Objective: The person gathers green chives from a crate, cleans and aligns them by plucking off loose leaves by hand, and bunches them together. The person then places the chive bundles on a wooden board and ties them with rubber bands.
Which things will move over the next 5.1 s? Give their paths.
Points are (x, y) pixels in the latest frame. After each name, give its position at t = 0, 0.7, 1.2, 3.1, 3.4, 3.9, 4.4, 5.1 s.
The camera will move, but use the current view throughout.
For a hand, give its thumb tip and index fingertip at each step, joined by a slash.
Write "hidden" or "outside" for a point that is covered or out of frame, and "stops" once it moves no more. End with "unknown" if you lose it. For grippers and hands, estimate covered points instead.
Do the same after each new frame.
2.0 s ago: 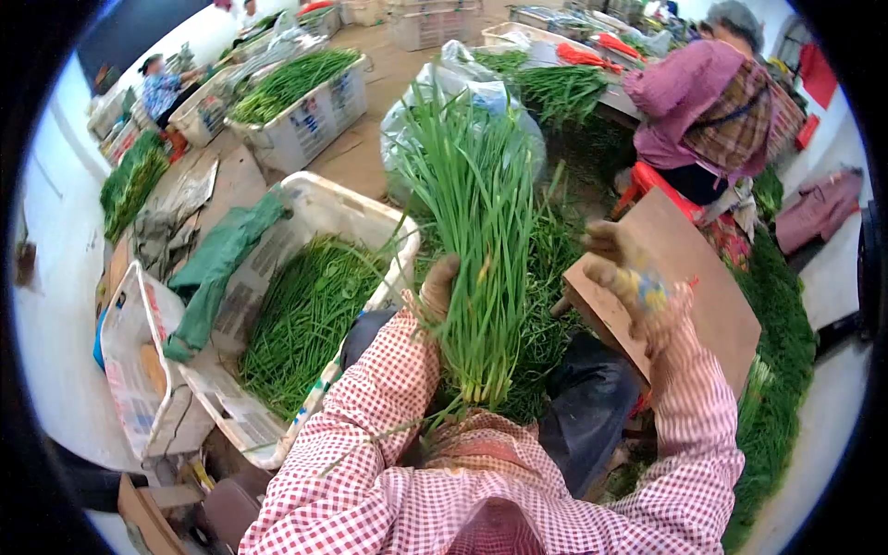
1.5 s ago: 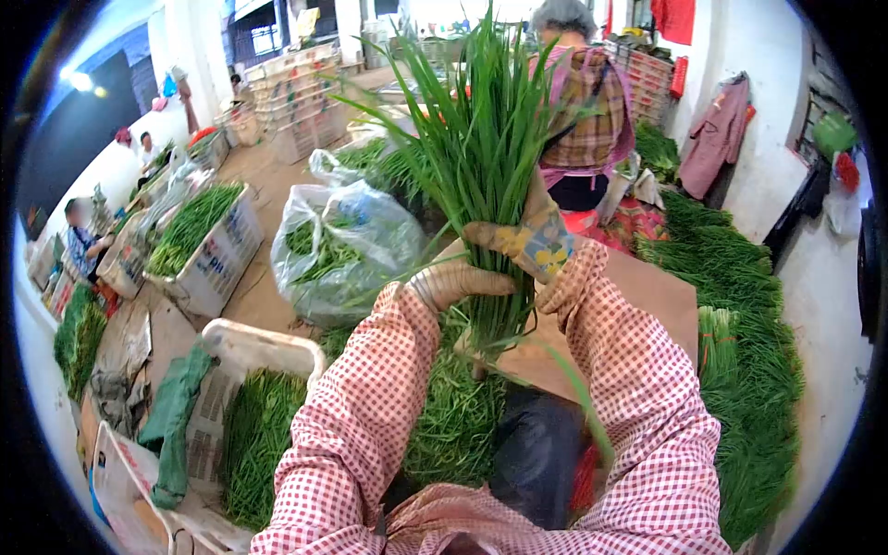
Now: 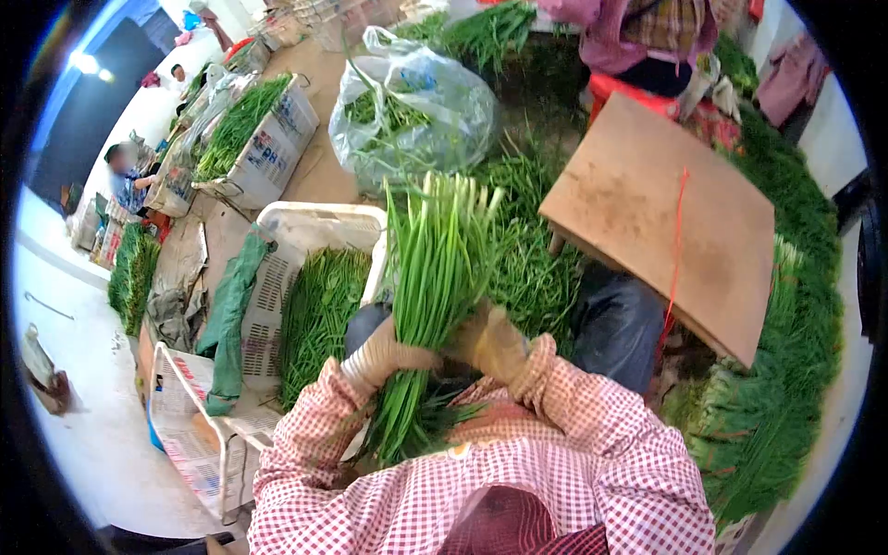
bunch of green chives: (430, 298) (468, 359) (462, 350) (485, 369) stops
handful of loose chive leaves: hidden (571, 241) hidden (465, 247) (506, 233) (478, 284) (475, 295) (454, 297)
left hand: (437, 364)/(447, 313) (461, 436)/(478, 394) (470, 421)/(464, 375) (462, 422)/(454, 387) (458, 420)/(467, 388) (468, 404)/(462, 370) (479, 427)/(457, 374) (471, 418)/(468, 380)
right hand: (484, 301)/(445, 296) (574, 169)/(569, 187) (488, 313)/(489, 286) (503, 244)/(500, 237) (511, 253)/(504, 242) (495, 317)/(493, 297) (498, 337)/(484, 297) (492, 293)/(494, 299)

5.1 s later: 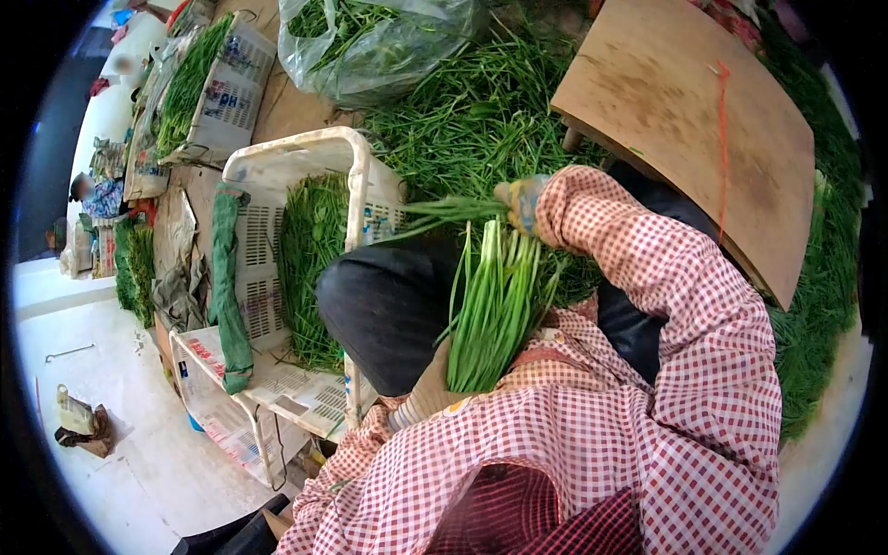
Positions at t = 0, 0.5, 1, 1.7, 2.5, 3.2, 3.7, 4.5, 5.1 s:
bunch of green chives: (493, 312) (485, 300) (474, 304) (449, 296) (468, 295) (446, 295) (441, 299) (499, 297) (543, 312)
handful of loose chive leaves: (455, 211) (457, 175) (452, 186) (457, 213) (461, 204) hidden hidden hidden hidden
left hand: (487, 384)/(481, 329) (456, 375)/(469, 333) (448, 379)/(464, 341) (452, 378)/(449, 323) (455, 369)/(457, 322) (447, 388)/(457, 336) (443, 394)/(445, 337) (493, 397)/(462, 321) (501, 390)/(488, 314)
right hand: (499, 203)/(503, 208) (484, 199)/(473, 211) (489, 196)/(488, 184) (485, 273)/(482, 217) (503, 201)/(499, 199) (487, 254)/(485, 212) (538, 186)/(547, 161) (514, 241)/(504, 169) (579, 259)/(574, 221)

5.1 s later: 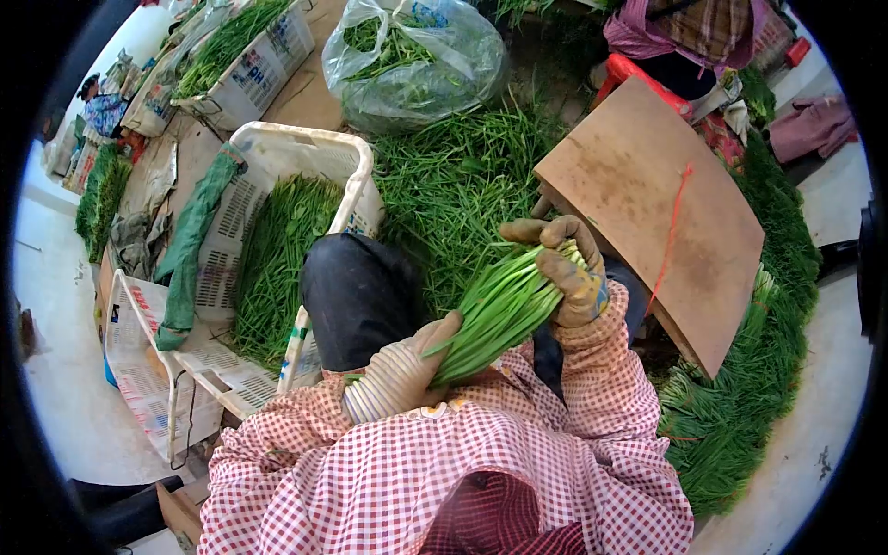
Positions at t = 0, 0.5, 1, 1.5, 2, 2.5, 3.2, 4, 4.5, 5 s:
bunch of green chives: (502, 308) (487, 218) (426, 233) (385, 179) (555, 109) (631, 92) (412, 208) (390, 221) (268, 181) (277, 178)
left hand: (445, 388)/(452, 310) (390, 337)/(375, 280) (368, 244)/(472, 243) (410, 224)/(439, 190) (571, 199)/(571, 173) (635, 185)/(628, 150) (415, 214)/(447, 183) (363, 208)/(409, 171) (251, 171)/(268, 151) (270, 165)/(280, 152)
right hand: (542, 259)/(543, 233) (575, 117)/(575, 108) (417, 352)/(397, 338) (477, 401)/(464, 384) (550, 208)/(572, 111) (626, 121)/(627, 87) (449, 144)/(466, 136) (469, 290)/(478, 242) (553, 287)/(549, 270) (434, 312)/(440, 293)

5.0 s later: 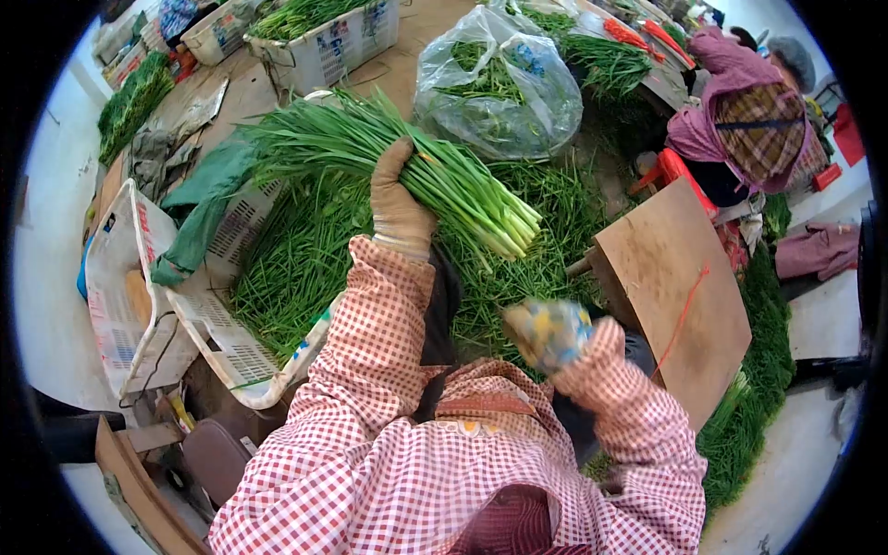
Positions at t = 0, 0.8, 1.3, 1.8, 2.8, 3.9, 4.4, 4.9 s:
bunch of green chives: (402, 160) (523, 186) (510, 236) (517, 238) (568, 259) (574, 240) (545, 201) (552, 204)
left hand: (403, 144)/(414, 136) (512, 199)/(531, 186) (507, 291)/(494, 269) (518, 273)/(507, 251) (465, 240)/(457, 227) (556, 327)/(583, 284) (538, 360)/(553, 343) (539, 366)/(559, 356)
right hand: (507, 337)/(514, 321) (512, 293)/(538, 255) (517, 312)/(549, 276) (531, 309)/(553, 277) (624, 305)/(634, 252) (621, 281)/(629, 239) (594, 200)/(577, 176) (561, 177)/(565, 182)

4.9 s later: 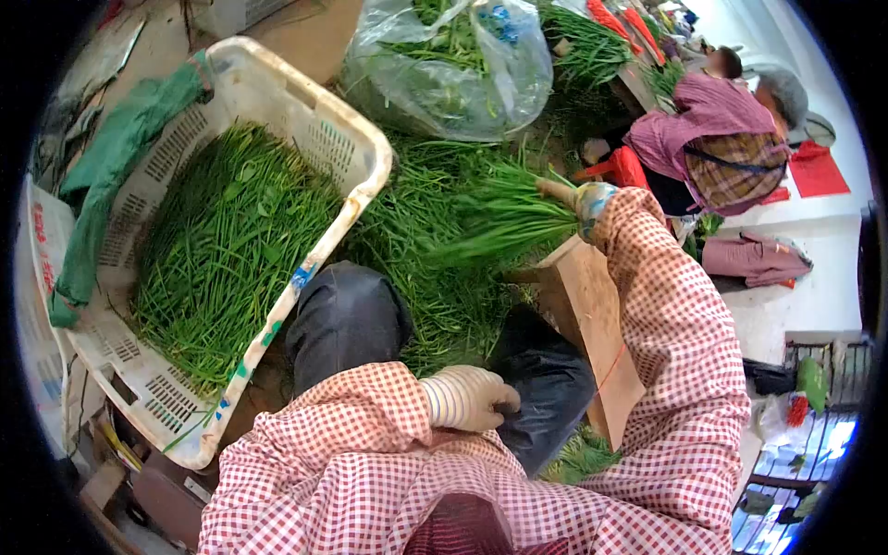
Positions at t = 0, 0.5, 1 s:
bunch of green chives: (511, 218) (547, 294) (622, 274)
left hand: (496, 425)/(513, 406) (580, 334)/(602, 315) (624, 218)/(631, 218)
right hand: (530, 191)/(528, 190) (596, 332)/(577, 309) (636, 336)/(633, 323)

